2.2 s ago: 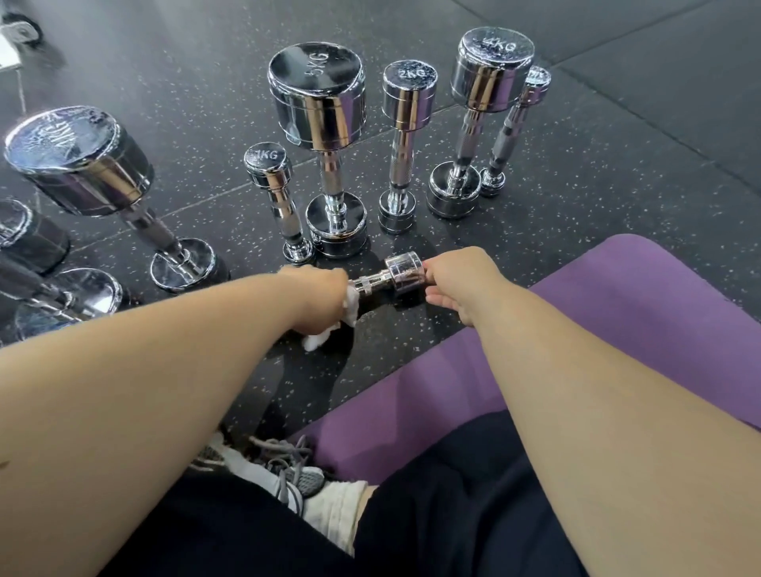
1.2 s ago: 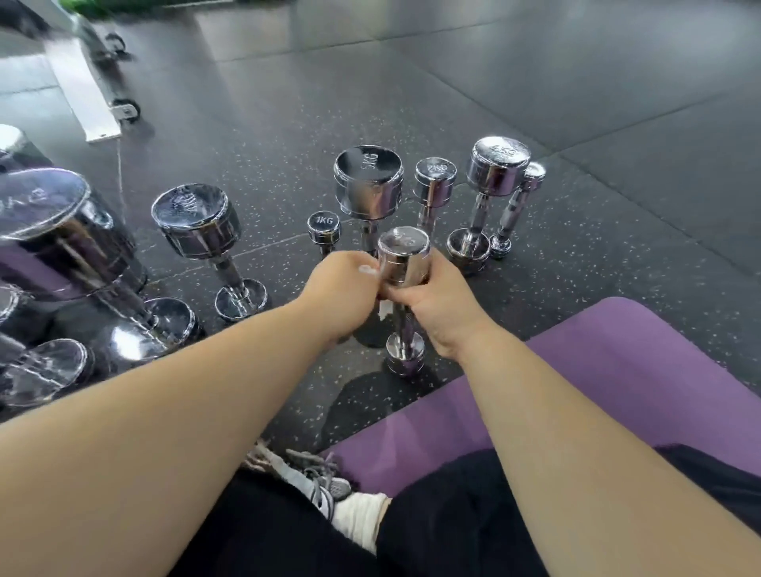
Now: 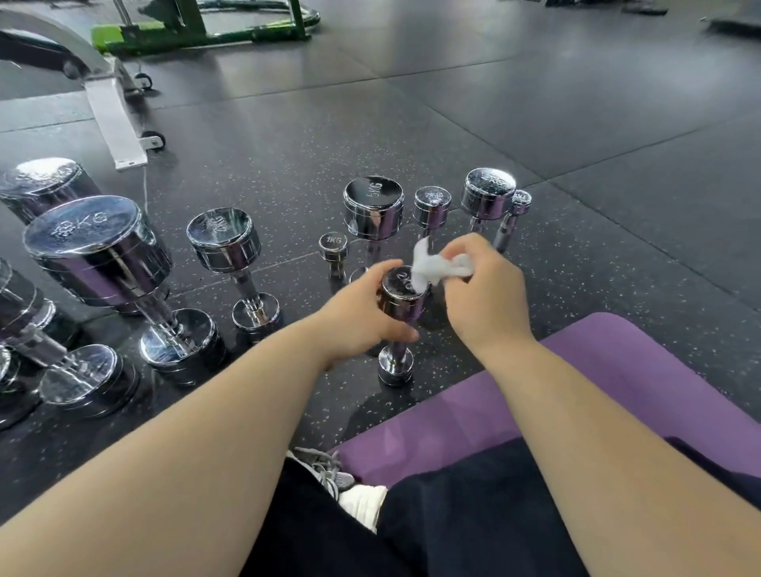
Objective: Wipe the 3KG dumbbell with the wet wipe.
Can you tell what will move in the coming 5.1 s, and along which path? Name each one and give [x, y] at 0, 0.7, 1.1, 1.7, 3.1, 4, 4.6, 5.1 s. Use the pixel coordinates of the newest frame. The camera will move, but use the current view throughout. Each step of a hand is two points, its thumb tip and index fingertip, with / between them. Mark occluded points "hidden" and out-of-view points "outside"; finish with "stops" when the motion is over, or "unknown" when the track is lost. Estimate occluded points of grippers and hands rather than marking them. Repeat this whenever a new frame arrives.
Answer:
small chrome 2KG dumbbell: [400, 321] [396, 333] [394, 337] [401, 317] [401, 320] [408, 324] [406, 329] [406, 335]
white wet wipe: [434, 267] [396, 261] [400, 276] [428, 270] [391, 312] [403, 305] [411, 300] [424, 285]
left hand: [416, 334]/[412, 267] [412, 322]/[413, 303] [409, 316]/[413, 299] [429, 334]/[398, 244] [383, 297]/[393, 261] [429, 301]/[424, 273] [406, 258]/[428, 266] [408, 239]/[416, 221]
right hand: [457, 272]/[442, 268] [420, 281]/[391, 277] [414, 303]/[384, 292] [437, 296]/[431, 251] [419, 320]/[411, 281] [453, 320]/[420, 290] [450, 298]/[422, 312] [434, 272]/[422, 271]

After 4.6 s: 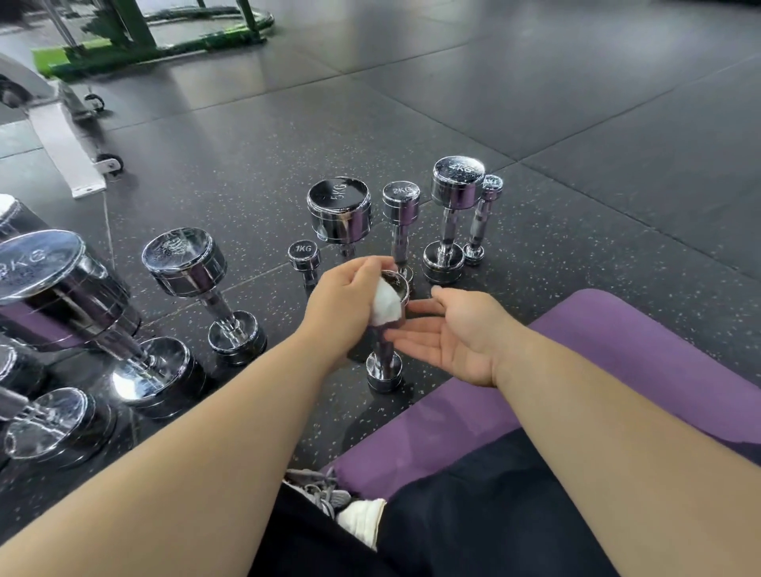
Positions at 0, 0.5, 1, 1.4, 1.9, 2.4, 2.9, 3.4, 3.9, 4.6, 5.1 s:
small chrome 2KG dumbbell: [385, 333] [383, 344] [382, 332] [379, 316] [395, 312] [395, 314] [396, 318] [398, 316] [397, 316] [399, 315] [399, 321]
white wet wipe: [386, 302] [397, 286] [408, 289] [397, 273] [424, 281] [416, 303] [401, 310] [373, 291] [386, 257] [379, 262] [400, 259]
left hand: [377, 259]/[401, 265] [373, 241]/[381, 220] [376, 318]/[382, 251] [400, 290]/[376, 261] [422, 311]/[406, 259] [410, 312]/[394, 239] [402, 331]/[390, 244] [378, 300]/[386, 258] [373, 268]/[394, 255] [380, 275]/[392, 253] [402, 271]/[417, 262]
right hand: [427, 295]/[400, 313] [404, 272]/[393, 272] [407, 290]/[393, 282] [395, 295]/[373, 291] [414, 289]/[386, 287] [415, 301]/[400, 299] [390, 312]/[405, 310] [405, 290]/[411, 279] [405, 273]/[399, 277] [420, 269]/[405, 281] [402, 259]/[403, 252]

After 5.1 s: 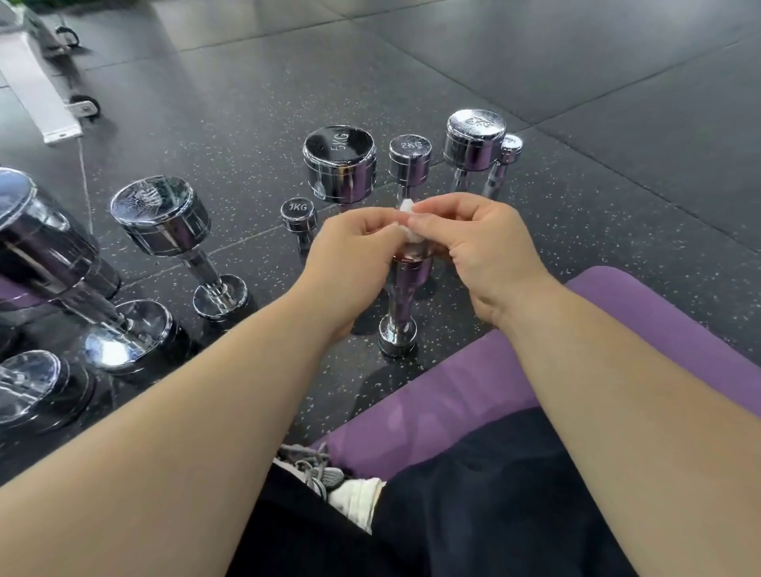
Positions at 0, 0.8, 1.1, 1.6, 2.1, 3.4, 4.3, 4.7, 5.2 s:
small chrome 2KG dumbbell: [404, 292] [405, 291] [419, 289] [413, 286] [392, 265] [401, 254] stops
white wet wipe: [409, 221] [395, 221] [407, 231] [442, 275] [414, 243] [399, 252] [375, 214] [380, 198] [369, 232]
left hand: [410, 235]/[428, 225] [398, 243]/[403, 235] [416, 244]/[400, 231] [388, 221]/[401, 262] [367, 234]/[370, 237] [379, 253]/[383, 248] [393, 202]/[388, 212] [391, 195]/[399, 199] [378, 221]/[378, 211]
right hand: [411, 221]/[413, 212] [404, 208]/[382, 229] [422, 233]/[409, 243] [428, 297]/[414, 278] [417, 260]/[396, 265] [419, 245]/[413, 248] [424, 215]/[407, 221] [431, 215]/[411, 214] [430, 238]/[413, 212]

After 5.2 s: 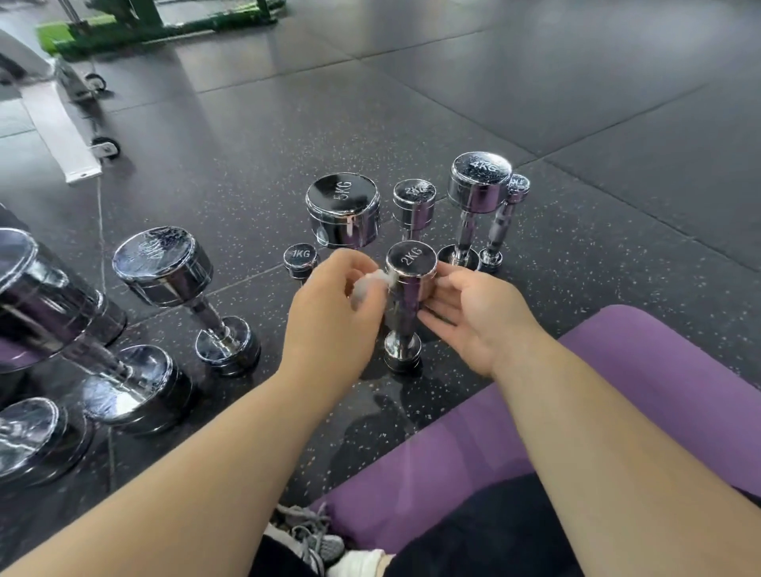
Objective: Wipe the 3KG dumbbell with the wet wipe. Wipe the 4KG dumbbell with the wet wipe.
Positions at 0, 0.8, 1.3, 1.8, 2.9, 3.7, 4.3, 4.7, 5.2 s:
small chrome 2KG dumbbell: [407, 303] [233, 313] [246, 299] [121, 335] stops
white wet wipe: [370, 285] [254, 323] [274, 321] [37, 269] [168, 318] [68, 391] [57, 404] [45, 420] [116, 361]
chrome 4KG dumbbell: [197, 306] [197, 306] [197, 306] [197, 306] [190, 353] [180, 435] [168, 442] [171, 437] [161, 423]
left hand: [379, 274]/[380, 264] [264, 290]/[235, 255] [266, 290]/[239, 251] [52, 286]/[61, 246] [137, 313]/[183, 326] [88, 366]/[159, 372] [101, 349]/[160, 366] [111, 363]/[164, 366] [83, 392]/[98, 431]
right hand: [435, 287]/[417, 260] [259, 269]/[240, 266] [248, 244]/[232, 264] [44, 265]/[28, 282] [183, 303]/[148, 298] [55, 416]/[71, 343] [43, 420]/[38, 356] [41, 417]/[25, 367] [112, 360]/[121, 315]

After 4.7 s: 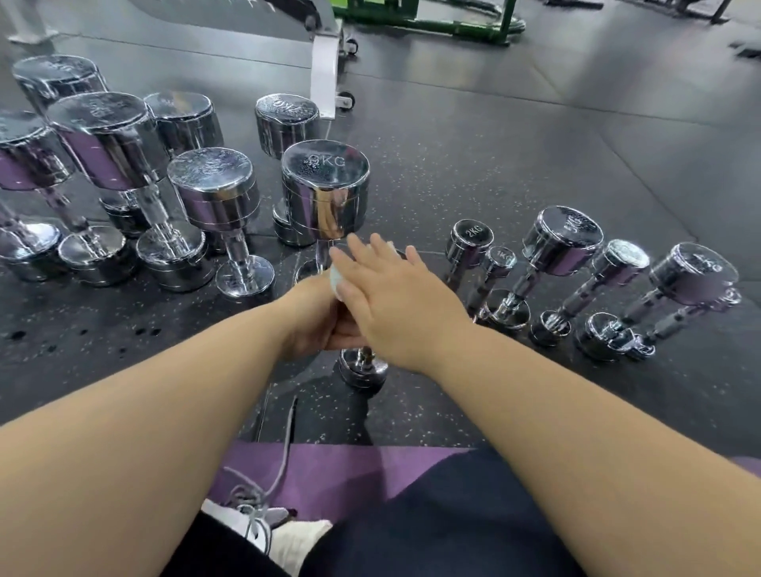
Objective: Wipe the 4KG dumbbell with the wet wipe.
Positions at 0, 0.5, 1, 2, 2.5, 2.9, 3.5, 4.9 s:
white wet wipe: [337, 281] [383, 267] [414, 261] [406, 259] [386, 243] [383, 246] [377, 251] [413, 281]
chrome 4KG dumbbell: [363, 337] [370, 324] stops
left hand: [365, 266]/[388, 286] [343, 275]/[345, 305] [347, 261]/[355, 281] [382, 236]/[387, 236] [380, 223]/[381, 259] [371, 216]/[376, 256] [365, 241]/[374, 251] [345, 266]/[366, 254]
right hand: [346, 278]/[336, 241] [392, 266]/[394, 238] [414, 243]/[389, 249] [426, 246]/[414, 233] [433, 232]/[379, 271] [428, 217]/[392, 263] [436, 209]/[393, 246] [422, 249]/[398, 240]

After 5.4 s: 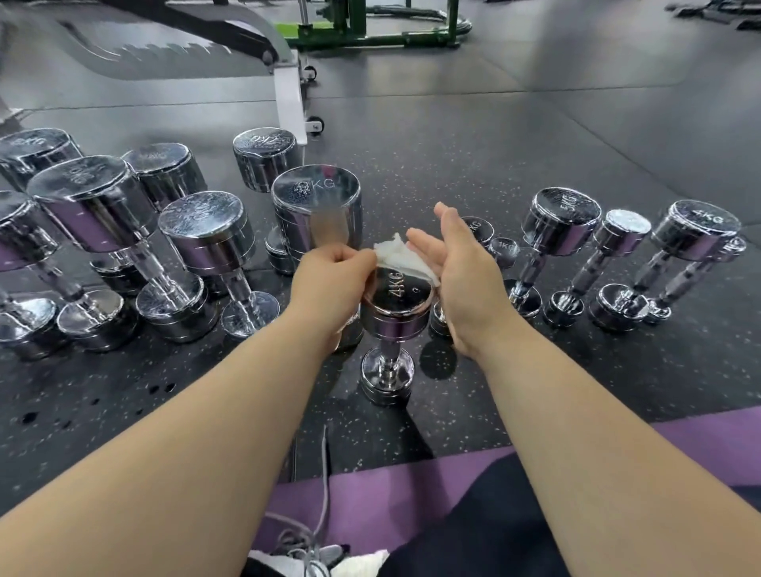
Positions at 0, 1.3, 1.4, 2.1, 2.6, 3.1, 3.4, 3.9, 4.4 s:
white wet wipe: [404, 258] [397, 335] [411, 337] [407, 276] [420, 328] [391, 338] [353, 316] [347, 289] [397, 279]
left hand: [370, 260]/[370, 270] [416, 341]/[399, 339] [406, 348]/[400, 336] [363, 290]/[372, 290] [360, 289]/[373, 294] [365, 325]/[378, 327] [355, 294]/[364, 292] [356, 298]/[357, 280] [389, 267]/[399, 258]
right hand: [442, 208]/[431, 201] [400, 332]/[391, 336] [409, 351]/[404, 341] [419, 273]/[400, 271] [414, 342]/[411, 323] [420, 344]/[409, 327] [426, 275]/[407, 299] [428, 280]/[409, 296] [436, 280]/[412, 293]

